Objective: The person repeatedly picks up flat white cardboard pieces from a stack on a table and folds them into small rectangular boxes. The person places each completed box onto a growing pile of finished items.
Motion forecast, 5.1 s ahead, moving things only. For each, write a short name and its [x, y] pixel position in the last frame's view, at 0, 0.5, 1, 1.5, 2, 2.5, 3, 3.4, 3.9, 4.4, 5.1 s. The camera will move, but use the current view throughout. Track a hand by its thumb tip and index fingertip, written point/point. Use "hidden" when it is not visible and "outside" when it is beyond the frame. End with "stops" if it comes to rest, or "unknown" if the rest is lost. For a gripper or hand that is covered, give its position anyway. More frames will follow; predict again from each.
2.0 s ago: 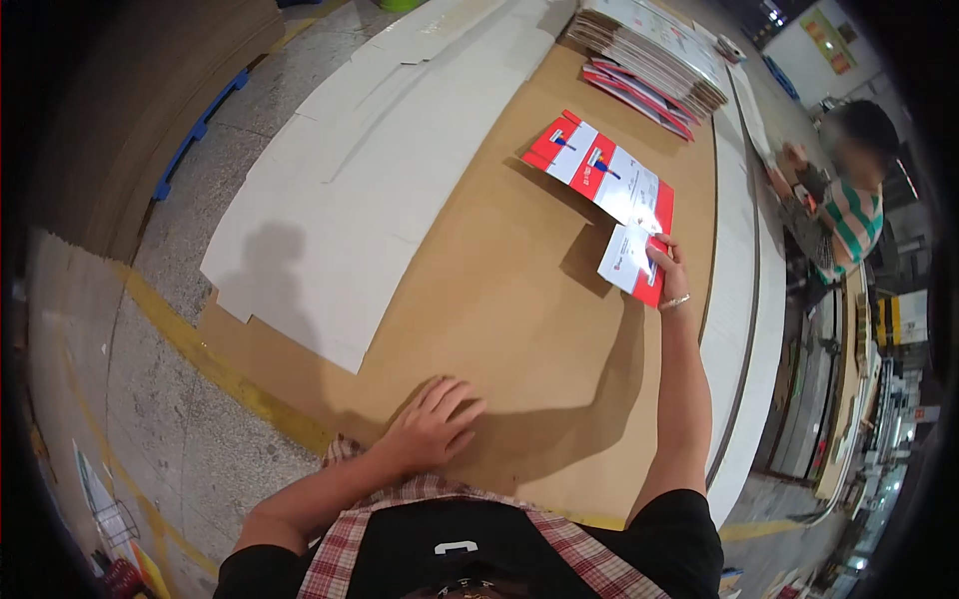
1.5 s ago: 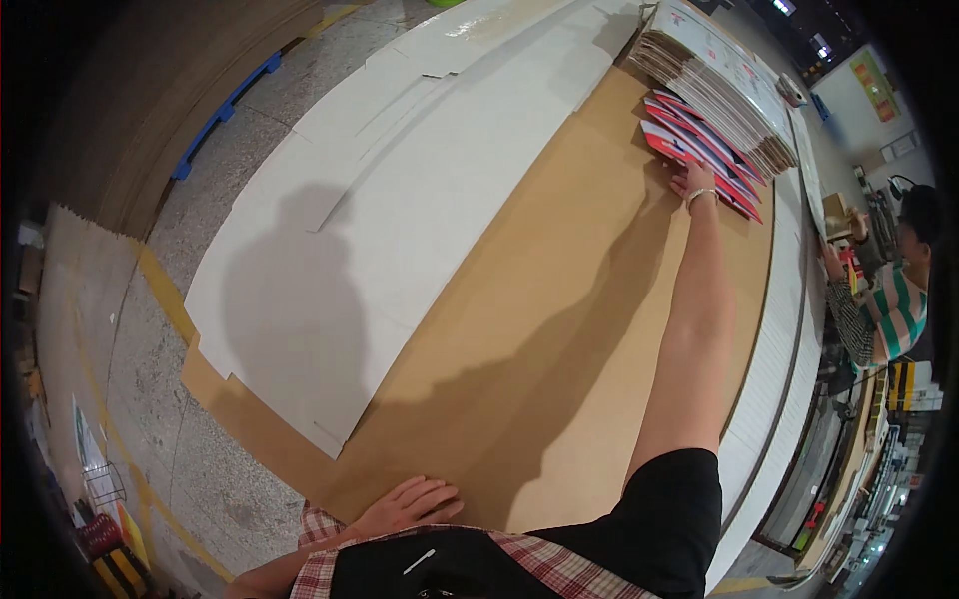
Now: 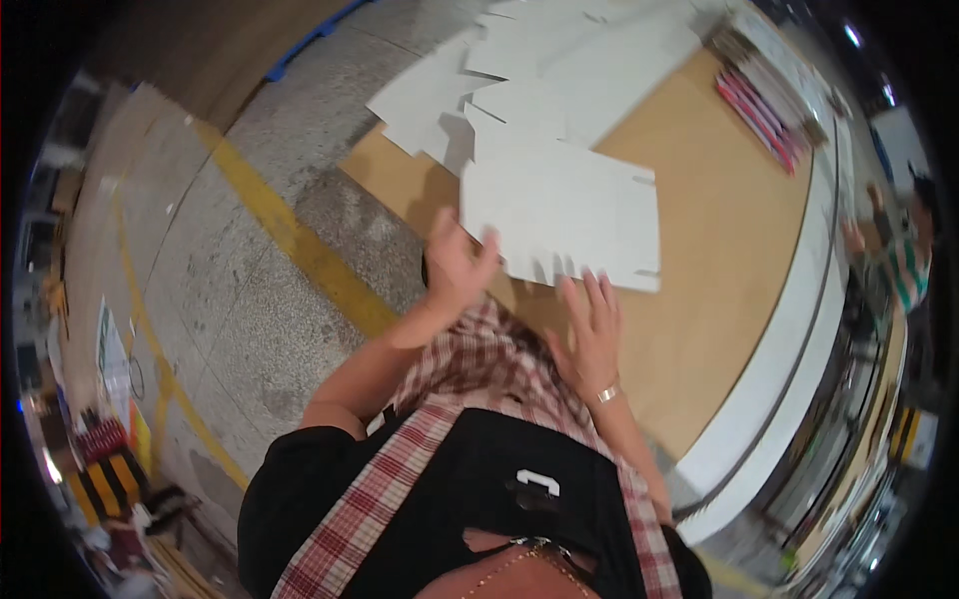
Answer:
red and white cardboard box blank: [536, 180] [613, 328] [628, 344] [626, 355] [622, 366] [609, 322] [616, 339] [624, 341] [632, 365] [645, 370] [657, 373]
left hand: [489, 231]/[481, 225] [533, 375]/[587, 333] [584, 359]/[602, 348] [566, 347]/[605, 336] [556, 393]/[601, 375] [523, 398]/[529, 351] [497, 317]/[526, 306] [524, 279]/[529, 264] [467, 314]/[500, 291] [522, 271]/[523, 248] [555, 338]/[585, 316]
right hand: [563, 333]/[572, 285] [627, 421]/[626, 401] [636, 397]/[662, 384] [594, 389]/[601, 371] [604, 387]/[591, 388] [593, 366]/[600, 329] [576, 366]/[586, 335] [579, 374]/[585, 346] [580, 382]/[603, 350] [584, 386]/[598, 354] [578, 380]/[572, 360]

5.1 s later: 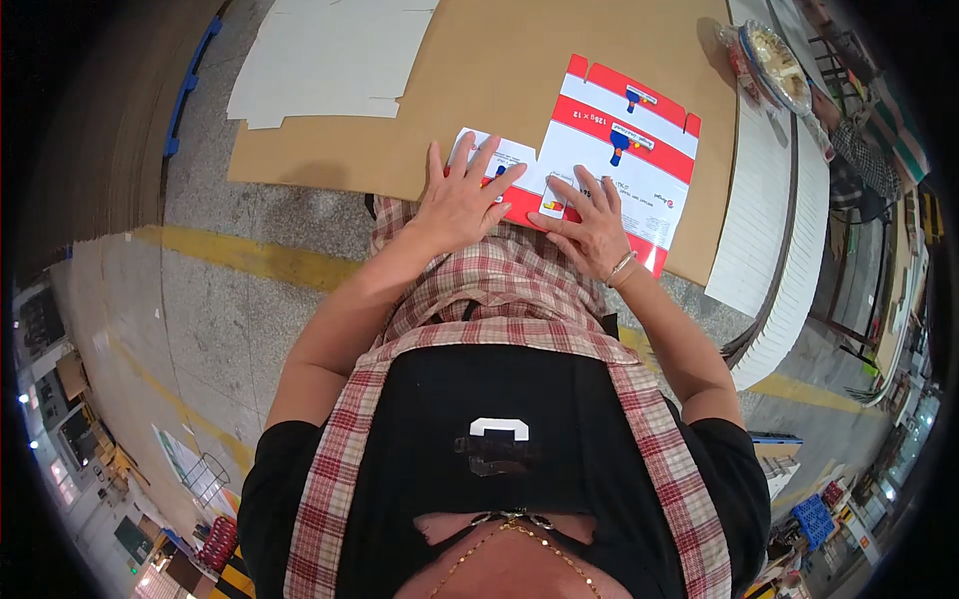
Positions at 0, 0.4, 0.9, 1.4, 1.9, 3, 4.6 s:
red and white cardboard box blank: [599, 172] [610, 172] [601, 147] outside outside outside outside
red and white cardboard box blank: [322, 78] [322, 78] [322, 78] [322, 78] [322, 78] [360, 78] [536, 157]
left hand: [504, 205]/[521, 167] [508, 206]/[523, 164] [525, 130]/[522, 93] [415, 177]/[410, 141] [417, 206]/[423, 175] [250, 115]/[252, 130] [547, 226]/[573, 209]
right hand: [552, 234]/[532, 217] [551, 233]/[536, 203] [557, 238]/[538, 208] [660, 41]/[663, 33] outside [585, 246]/[577, 209] [586, 216]/[584, 197]

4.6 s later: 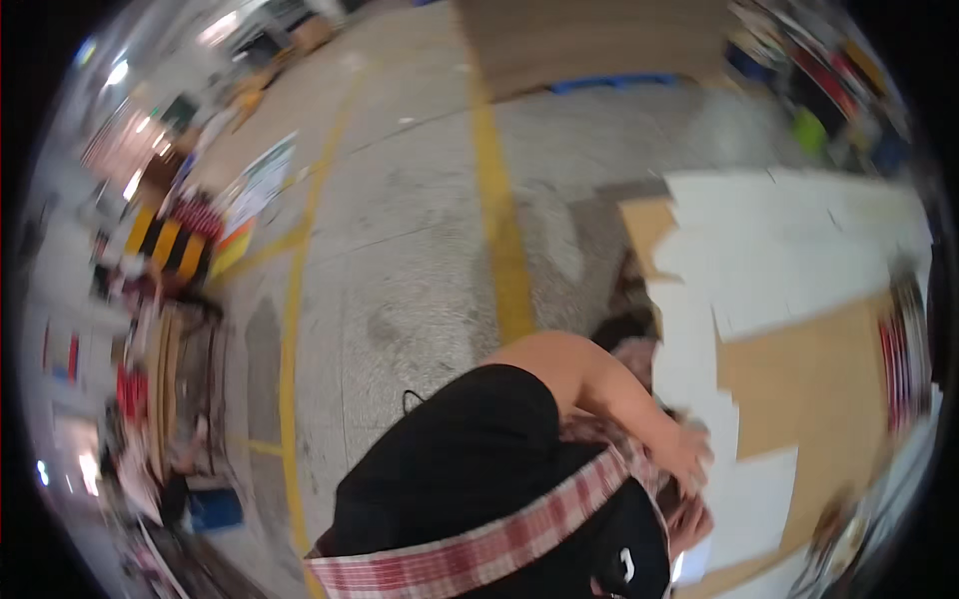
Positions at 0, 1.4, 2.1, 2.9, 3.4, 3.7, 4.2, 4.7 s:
red and white cardboard box blank: [712, 449] [735, 430] [734, 432] [746, 461] [735, 469] [746, 467] [748, 473] [745, 476]
left hand: [662, 482]/[683, 493] [661, 460]/[683, 437] [663, 424]/[700, 408] [699, 406]/[716, 404] [649, 382]/[682, 377] [697, 365]/[695, 302] [679, 419]/[711, 417] [679, 428]/[709, 420]
right hand: [686, 505]/[699, 497] [687, 471]/[715, 454] [684, 466]/[711, 445] [690, 482]/[709, 463] [680, 479]/[707, 463] [675, 486]/[705, 466] [676, 479]/[692, 453] [675, 479]/[683, 460]

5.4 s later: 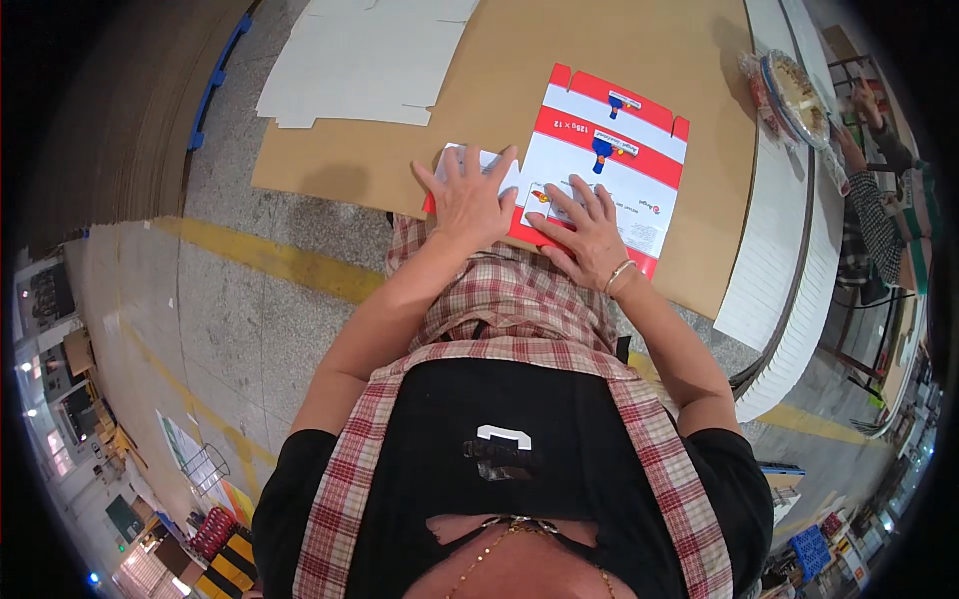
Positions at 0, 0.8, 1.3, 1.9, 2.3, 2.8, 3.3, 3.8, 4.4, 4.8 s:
red and white cardboard box blank: [584, 177] [618, 0] outside outside stops
red and white cardboard box blank: [355, 81] [355, 81] [355, 81] [355, 81] [355, 81] [350, 76] [490, 141] [550, 179] [572, 189] [564, 193]
left hand: [510, 194]/[512, 152] [423, 166]/[420, 127] [411, 186]/[410, 150] [407, 167]/[397, 134] [275, 113]/[247, 132] [255, 113]/[257, 128] [466, 279]/[462, 268] [515, 225]/[515, 211] [471, 212]/[493, 183] [500, 271]/[540, 230]
right hand: [549, 248]/[533, 217] [666, 39]/[669, 35] outside [562, 38]/[567, 14] [557, 242]/[548, 204] [574, 213]/[581, 175] [500, 246]/[482, 207] [627, 255]/[661, 228] [541, 248]/[545, 238] [526, 268]/[533, 276]

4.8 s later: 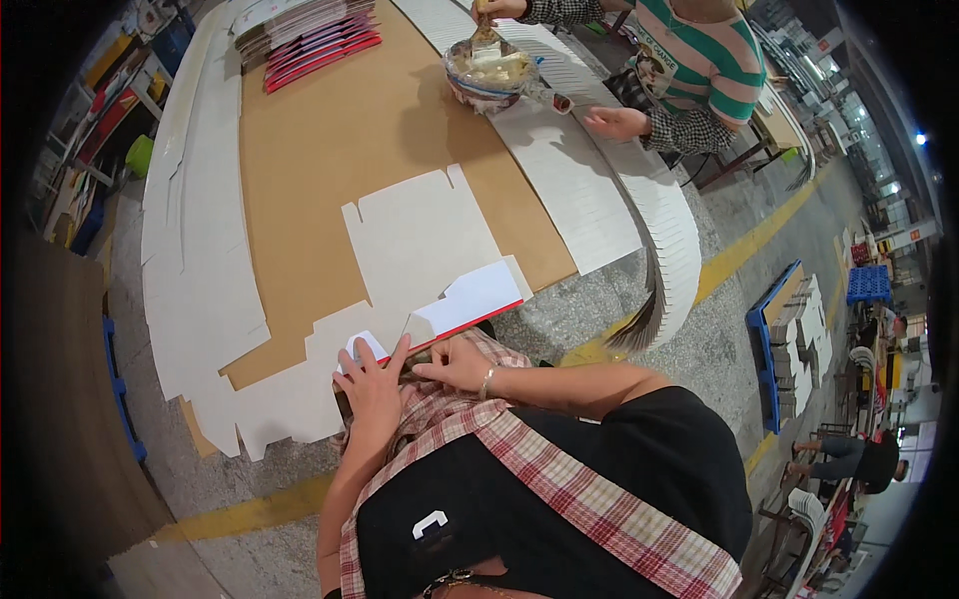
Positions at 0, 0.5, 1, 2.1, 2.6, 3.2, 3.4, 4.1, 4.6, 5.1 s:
red and white cardboard box blank: [397, 299] [403, 300] [358, 292] [371, 262] [392, 284] [391, 284] [392, 284] [399, 279] [399, 276] [356, 165]
left hand: [409, 389]/[405, 338] [408, 388]/[383, 342] [379, 400]/[346, 366] [342, 375]/[339, 374] [320, 367]/[303, 361] [290, 406]/[268, 378] [284, 381]/[257, 380] [365, 360]/[350, 327] [355, 320]/[329, 294] [245, 371]/[218, 363]
right hand: [419, 371]/[431, 372] [404, 344]/[409, 359] [395, 345]/[378, 320] [419, 325]/[387, 310] [414, 353]/[392, 327] [422, 353]/[396, 326] [423, 348]/[397, 325] [426, 350]/[398, 352] [426, 346]/[392, 333] [395, 152]/[392, 140]

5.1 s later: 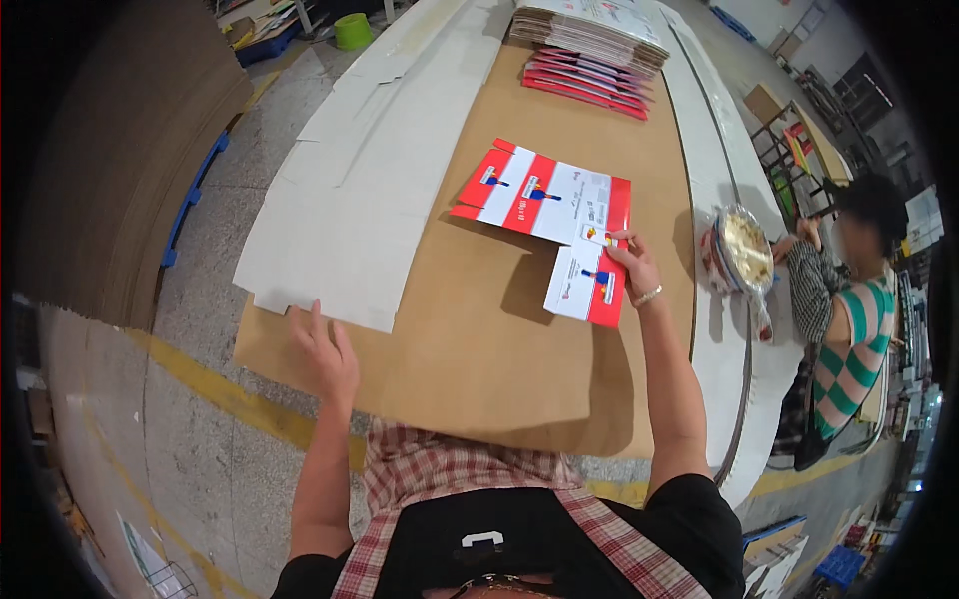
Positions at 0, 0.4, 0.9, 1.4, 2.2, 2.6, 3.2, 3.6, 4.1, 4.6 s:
red and white cardboard box blank: [562, 217] [595, 118] [577, 104] [576, 110] [577, 116] [580, 121] [574, 108] [581, 97] [577, 89] [577, 89]
left hand: [344, 328]/[323, 301] [344, 347]/[329, 315] [345, 350]/[337, 323] [344, 353]/[340, 328] [546, 152]/[551, 127] [537, 135]/[533, 118] [529, 152]/[520, 131] [526, 152]/[519, 132] [525, 167]/[529, 148] [241, 263]/[230, 282]
right hand: [611, 247]/[616, 233] [592, 114]/[599, 120] [572, 118]/[573, 103] [560, 109]/[558, 99] [562, 145]/[561, 136] [558, 142]/[559, 133] [570, 119]/[571, 111] [580, 106]/[595, 76] [519, 332]/[527, 291] [526, 334]/[533, 296]

